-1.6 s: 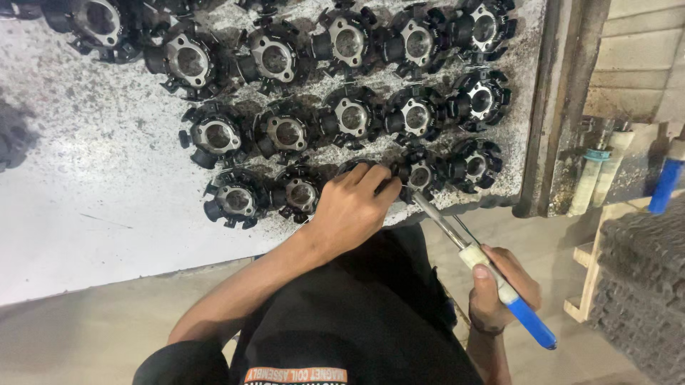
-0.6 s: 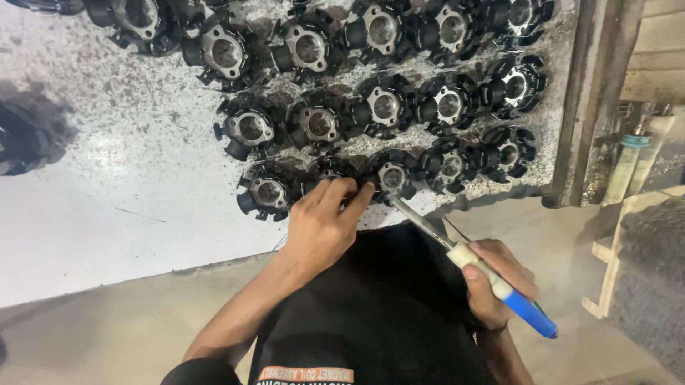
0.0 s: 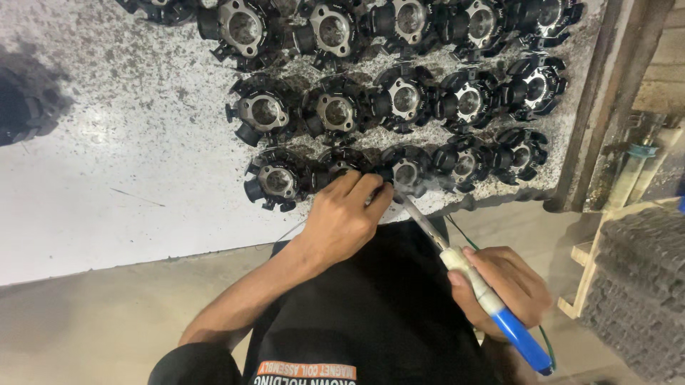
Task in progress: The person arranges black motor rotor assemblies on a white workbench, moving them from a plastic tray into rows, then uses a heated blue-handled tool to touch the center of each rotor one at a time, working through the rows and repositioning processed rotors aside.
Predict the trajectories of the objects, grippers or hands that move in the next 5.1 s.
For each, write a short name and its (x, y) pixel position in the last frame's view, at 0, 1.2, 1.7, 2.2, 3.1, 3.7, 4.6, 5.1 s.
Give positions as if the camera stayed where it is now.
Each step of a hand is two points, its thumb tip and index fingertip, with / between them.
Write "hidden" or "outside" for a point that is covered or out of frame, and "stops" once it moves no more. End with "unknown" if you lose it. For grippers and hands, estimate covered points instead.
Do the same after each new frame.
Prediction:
blue-handled soldering iron: (471, 280) (507, 204) (508, 195) (504, 193) (528, 121) (528, 82) outside outside
thin solder wire: (291, 229) hidden hidden hidden hidden hidden (283, 196) (287, 199)
left hand: (372, 209)/(386, 187) (375, 143)/(392, 112) (376, 143)/(383, 123) (381, 140)/(386, 123) (368, 60)/(383, 39) (383, 65)/(397, 43) outside outside
right hand: (456, 268)/(472, 249) (504, 207)/(516, 187) (494, 190)/(508, 169) (490, 188)/(504, 168) (524, 119)/(538, 100) (502, 77)/(527, 54) outside outside

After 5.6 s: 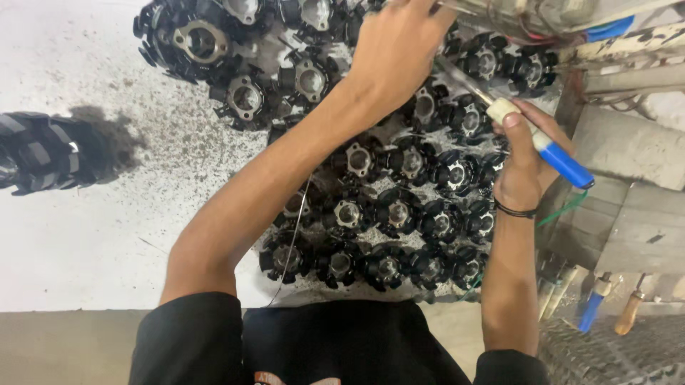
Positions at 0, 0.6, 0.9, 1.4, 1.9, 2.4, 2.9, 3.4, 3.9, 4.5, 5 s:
blue-handled soldering iron: (516, 121) (518, 102) (536, 67) (477, 88) (470, 59) (454, 156) (458, 154) (445, 212) (437, 229) (436, 270) (429, 282)
thin solder wire: (296, 227) (296, 233) (294, 237) (276, 230) (282, 236) (257, 275) (263, 281) hidden hidden hidden hidden
left hand: (432, 27)/outside (408, 65)/(420, 53) (412, 55)/(415, 39) (348, 57)/(355, 45) (360, 50)/(366, 39) (332, 110)/(347, 96) (349, 113)/(357, 106) (316, 163)/(333, 145) (340, 179)/(348, 163) (308, 230)/(325, 207) (336, 236)/(341, 220)
right hand: (510, 118)/(517, 104) (506, 94)/(512, 79) (524, 67)/(528, 53) (469, 83)/(472, 70) (447, 54)/(453, 43) (447, 150)/(457, 134) (438, 142)/(450, 127) (442, 201)/(452, 181) (423, 218)/(436, 200) (432, 263)/(445, 242) (416, 277)/(427, 258)

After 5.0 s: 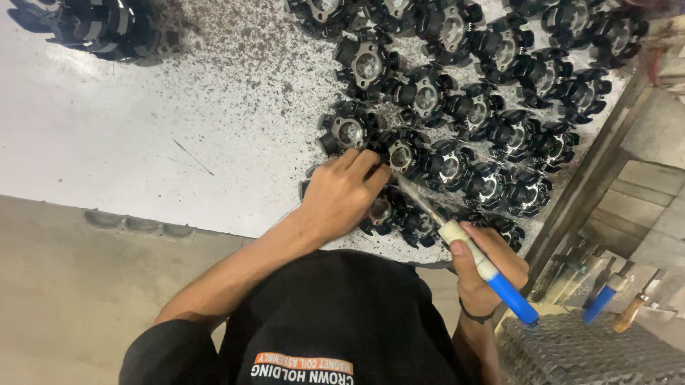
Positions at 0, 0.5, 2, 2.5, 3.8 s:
blue-handled soldering iron: (466, 246) (480, 241) (423, 278) (406, 287) (453, 213)
thin solder wire: hidden hidden hidden (225, 234) (251, 216)
left hand: (372, 186)/(382, 169) (372, 184)/(384, 166) (291, 216)/(310, 194) (306, 223)/(318, 206) (341, 178)/(345, 155)
right hand: (452, 239)/(467, 221) (467, 236)/(483, 217) (425, 281)/(432, 251) (396, 280)/(405, 254) (440, 212)/(450, 180)

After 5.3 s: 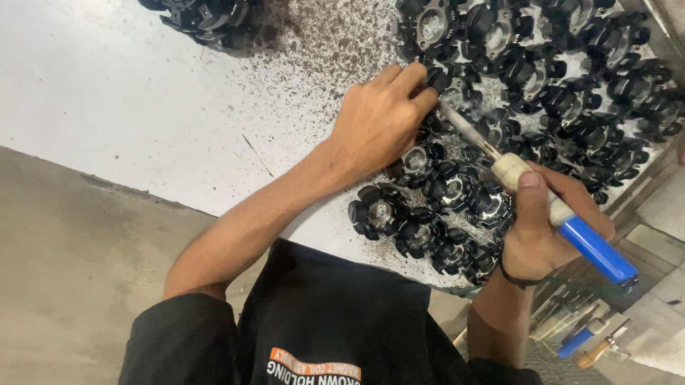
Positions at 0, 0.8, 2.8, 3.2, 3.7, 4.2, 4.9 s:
blue-handled soldering iron: (532, 189) (576, 160) (621, 79) (617, 62) (619, 57) (655, 26) (542, 161)
left hand: (414, 106)/(422, 97) (475, 48)/(511, 34) unknown
right hand: (530, 176)/(534, 171) (592, 168)/(591, 146) (630, 92)/(643, 65) (618, 73)/(642, 53) (617, 70)/(638, 44) (649, 34)/(659, 3) (511, 181)/(540, 174)

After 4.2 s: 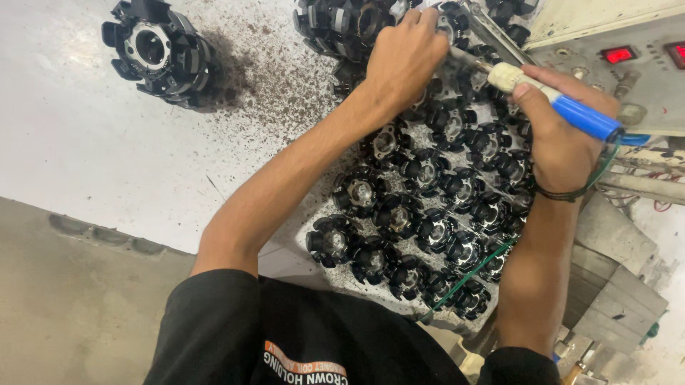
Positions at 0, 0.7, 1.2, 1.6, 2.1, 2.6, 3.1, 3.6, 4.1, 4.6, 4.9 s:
blue-handled soldering iron: (527, 89) (471, 193) (530, 220) (527, 234) (522, 252) (516, 254) (518, 252) (505, 253) (501, 259) (496, 265) (490, 263)
thin solder wire: hidden hidden (416, 237) (401, 261) (408, 270) (403, 271) (401, 268) (397, 270) (393, 275) (391, 280) (387, 278)
black rotor assembly 1: (363, 24) (363, 24) outside outside outside outside (293, 81) (324, 117) (324, 117) (326, 115) (333, 125)
black rotor assembly 4: (148, 46) (148, 46) (148, 46) (148, 46) (148, 46) (148, 46) (148, 46) (128, 17) (290, 197) (302, 188) (302, 188)
left hand: (419, 56)/(426, 48) (433, 218)/(445, 199) (332, 41)/outside (349, 20)/outside (343, 107)/(346, 68) (337, 35)/outside (321, 92)/(288, 40) (174, 2)/outside (267, 207)/(278, 179) (340, 136)/(327, 91) (359, 101)/(344, 54)
right hand: (523, 94)/(527, 73) (448, 211)/(473, 204) (517, 230)/(537, 228) (509, 246)/(531, 243) (503, 257)/(526, 255) (499, 263)/(524, 260) (499, 261)/(523, 259) (486, 262)/(507, 262) (480, 269)/(506, 268) (477, 273)/(499, 272) (471, 268)/(493, 272)

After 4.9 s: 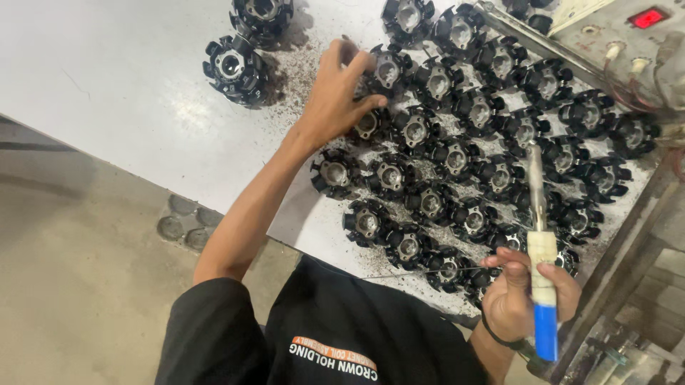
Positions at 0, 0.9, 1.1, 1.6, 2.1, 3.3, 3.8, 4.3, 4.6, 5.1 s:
blue-handled soldering iron: (542, 257) (520, 259) (512, 253) (512, 250) (506, 245) (504, 247) (464, 220) (507, 84) (492, 80) (494, 69)
thin solder wire: (428, 273) (398, 277) (391, 278) (396, 276) (403, 273) (393, 271) (421, 213) hidden hidden hidden
black rotor assembly 3: (258, 30) (258, 30) (258, 30) (258, 30) (258, 30) (254, 57) (288, 157) stops
black rotor assembly 5: (230, 64) (283, 172) (296, 214) (317, 211) stops
black rotor assembly 6: (245, 86) (245, 86) (245, 86) (245, 86) (337, 62) (336, 51) (336, 51) hidden hidden hidden
left hand: (390, 101)/(375, 61) (278, 196)/(283, 176) (291, 240)/(300, 213) (294, 124)/(277, 112) (335, 100)/(341, 67) (285, 82)/(261, 74) (395, 214)/(397, 196) outside (387, 38)/(396, 28) (397, 40)/(401, 31)
right hand: (519, 263)/(546, 268) (498, 265)/(521, 269) (493, 263)/(516, 265) (491, 261)/(513, 262) (485, 254)/(511, 254) (483, 256)/(508, 256) (442, 229)/(460, 227) (521, 97)/(516, 66) (493, 81)/(494, 61) (495, 64)/(490, 49)

